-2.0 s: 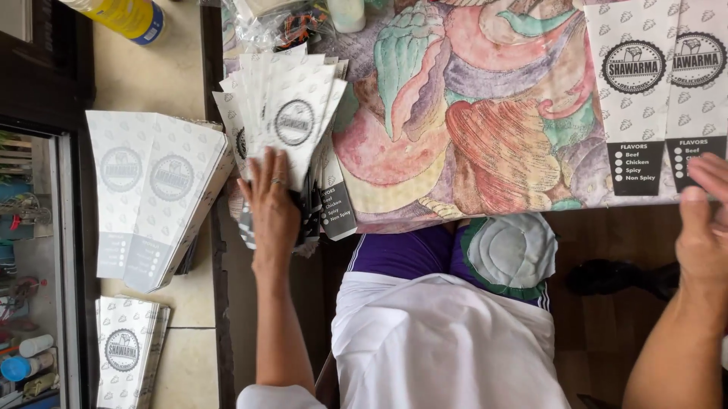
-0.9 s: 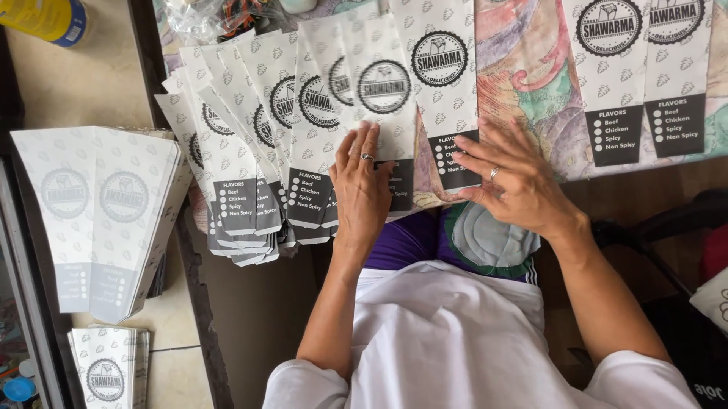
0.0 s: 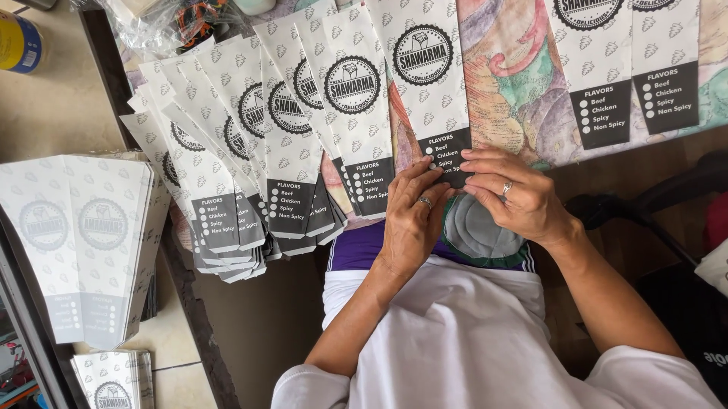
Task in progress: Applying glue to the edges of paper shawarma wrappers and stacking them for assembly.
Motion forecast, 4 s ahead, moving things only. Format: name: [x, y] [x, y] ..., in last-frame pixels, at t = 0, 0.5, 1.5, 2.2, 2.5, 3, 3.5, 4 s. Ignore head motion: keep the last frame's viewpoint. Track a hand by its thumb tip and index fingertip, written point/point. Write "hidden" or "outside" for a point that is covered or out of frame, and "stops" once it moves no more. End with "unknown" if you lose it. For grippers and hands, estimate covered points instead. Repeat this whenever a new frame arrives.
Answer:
shawarma paper wrapper: [428, 80] [428, 76] [543, 44] stops
shawarma paper wrapper: [356, 107] [356, 107] [356, 107] [424, 80] [426, 79] [424, 81] [429, 78] [485, 61]
left hand: [453, 186]/[447, 187] [444, 184]/[451, 166] [545, 155]/[563, 129] [455, 149]/[450, 117] [450, 196]/[443, 186] [447, 184]/[442, 185] [440, 186]/[451, 159] [489, 174]/[507, 144]
right hand: [460, 182]/[461, 182] [475, 172]/[468, 172] [613, 134]/[616, 118] [458, 192]/[457, 174] [454, 192]/[455, 180] [453, 182]/[459, 184] [519, 155]/[510, 147] [552, 150]/[554, 129]

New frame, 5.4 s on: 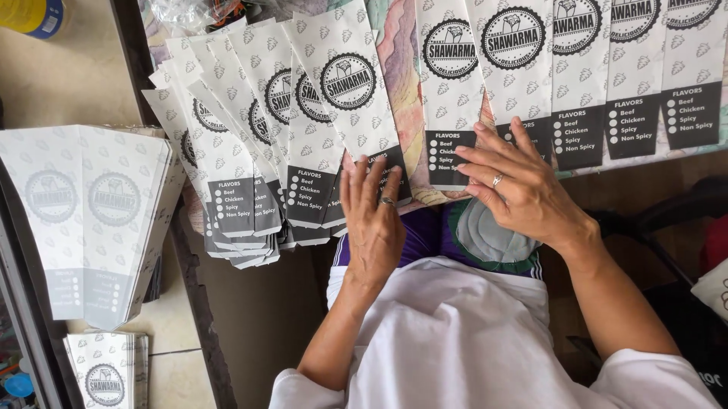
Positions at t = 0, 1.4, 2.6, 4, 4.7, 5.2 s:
shawarma paper wrapper: [452, 74] [434, 84] [435, 84] [455, 78] stops
shawarma paper wrapper: [355, 103] [356, 105] [356, 105] [356, 105] [355, 104] [415, 87]
left hand: [387, 197]/[400, 170] [456, 189]/[453, 179] [450, 189]/[450, 180] [454, 185]/[477, 163] [389, 184]/[394, 154] [441, 173]/[445, 144]
right hand: [462, 190]/[458, 169] [464, 180]/[471, 179] [464, 180]/[476, 186] [527, 166]/[525, 148] [496, 174]/[495, 153] [477, 177]/[474, 157]

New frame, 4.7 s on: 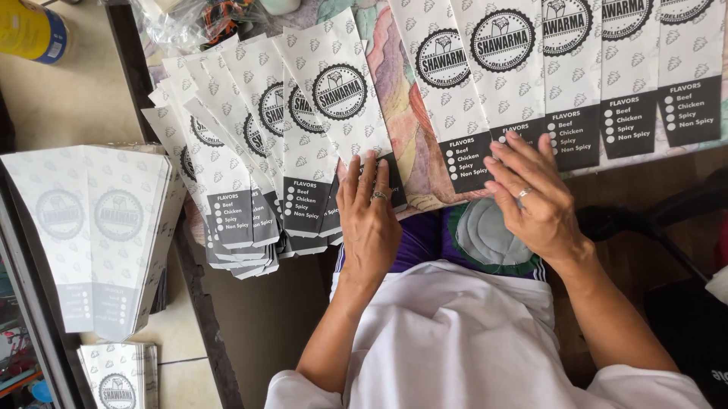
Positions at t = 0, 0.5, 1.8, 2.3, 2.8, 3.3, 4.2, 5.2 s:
shawarma paper wrapper: [347, 114] [405, 94] stops
shawarma paper wrapper: [307, 128] [307, 128] [307, 128] [329, 132] [354, 113] [344, 115] [337, 115] [326, 129]
left hand: [382, 192]/[386, 162] [434, 179]/[436, 151] [416, 195]/[423, 189] [391, 192]/[365, 165] [393, 172]/[387, 128] [387, 214]/[383, 206] [382, 205]/[379, 201] [305, 166]/[268, 160]
right hand: [488, 179]/[485, 158] [469, 182]/[465, 163] [442, 188]/[440, 189] [444, 189]/[436, 188] [444, 190]/[436, 189] [412, 206]/[409, 199] [390, 200]/[398, 199] [404, 202]/[398, 202]

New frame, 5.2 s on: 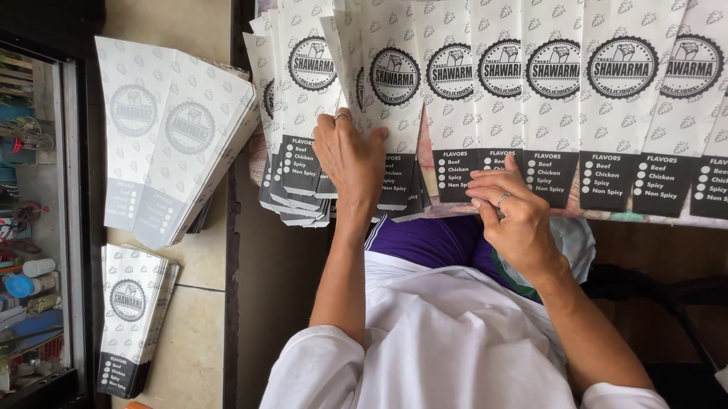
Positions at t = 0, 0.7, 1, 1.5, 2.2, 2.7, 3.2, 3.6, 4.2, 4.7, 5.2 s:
shawarma paper wrapper: hidden hidden hidden [263, 104] [429, 94] [422, 93] [417, 92] [417, 93] [420, 93] [433, 96] [433, 96]
fanned stack of shawarma wrappers: [330, 105] [312, 105] [313, 102] stops
left hand: [381, 135]/[348, 118] [258, 121]/[232, 99] [258, 116]/[252, 105] [257, 98]/[229, 103] [411, 94]/[408, 86] [409, 155]/[410, 154] [407, 200]/[405, 193] [407, 193]/[405, 192] [401, 192]/[403, 188] [438, 190]/[451, 189] outside
right hand: [473, 196]/[468, 194] [470, 193]/[466, 191] [469, 193]/[465, 192] [469, 193]/[466, 192] [484, 190]/[462, 186] [477, 192]/[460, 188] [417, 199]/[421, 199] [417, 192]/[421, 194] [427, 190]/[425, 193] outside/[727, 161] outside

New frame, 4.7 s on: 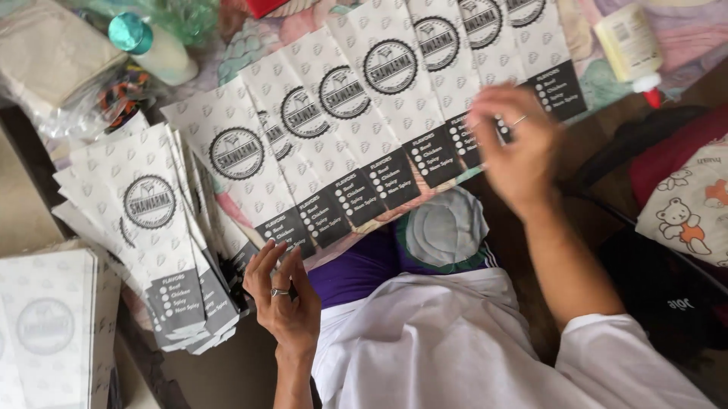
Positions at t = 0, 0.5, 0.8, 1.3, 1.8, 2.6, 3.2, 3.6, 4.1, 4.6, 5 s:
glue bottle with red nozzle: [629, 45] [648, 34] [727, 46] [664, 74] [668, 77] [715, 70] [651, 84] [668, 80] [694, 76] [634, 95] [583, 115]
left hand: [294, 256]/[298, 252] [554, 109]/[554, 106] [544, 105]/[544, 101] [539, 133]/[545, 98] [539, 130]/[545, 98] [560, 118]/[547, 97] [539, 98]/[544, 98] [518, 109]/[542, 94] [516, 109]/[540, 91] [504, 136]/[501, 124] [500, 156]/[501, 124]
right hand: [473, 108]/[473, 111] [618, 60]/[643, 33] [699, 63]/[709, 48] [622, 97]/[669, 67] [628, 96]/[673, 80] [691, 81]/[713, 63] [615, 104]/[655, 79] [634, 95]/[673, 76] [670, 86]/[695, 70] [603, 113]/[628, 95] [547, 135]/[569, 123]

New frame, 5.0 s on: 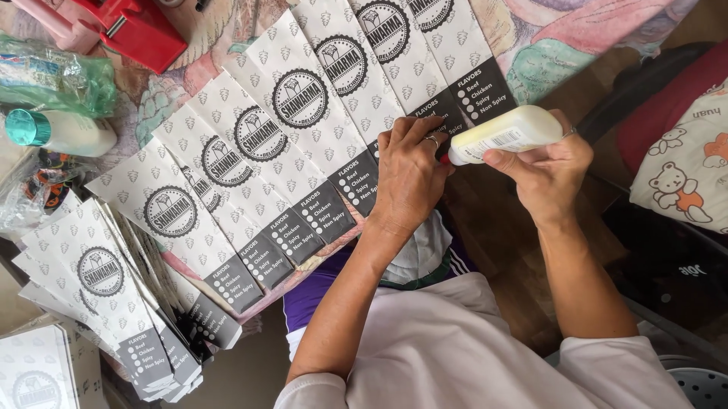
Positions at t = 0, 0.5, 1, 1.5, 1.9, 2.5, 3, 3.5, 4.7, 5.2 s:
glue bottle with red nozzle: [507, 135] [506, 135] [540, 124] [539, 121] [551, 114] [494, 144] [494, 147] [504, 144] [521, 142] [438, 173]
left hand: [449, 170]/[443, 137] [455, 168]/[444, 142] [450, 151]/[443, 140] [419, 146]/[443, 142] [420, 146]/[443, 141] [413, 188]/[405, 169] [411, 201]/[405, 168] [414, 182]/[406, 169] [376, 179]/[401, 163] [381, 219]/[368, 199]
right hand: [486, 150]/[510, 134] [484, 150]/[519, 126] [517, 139]/[553, 112] [517, 135]/[551, 106] [531, 126]/[571, 92] [477, 160]/[506, 127] [476, 161]/[505, 134] [489, 158]/[518, 126] [506, 153]/[530, 129] [424, 190]/[444, 162]

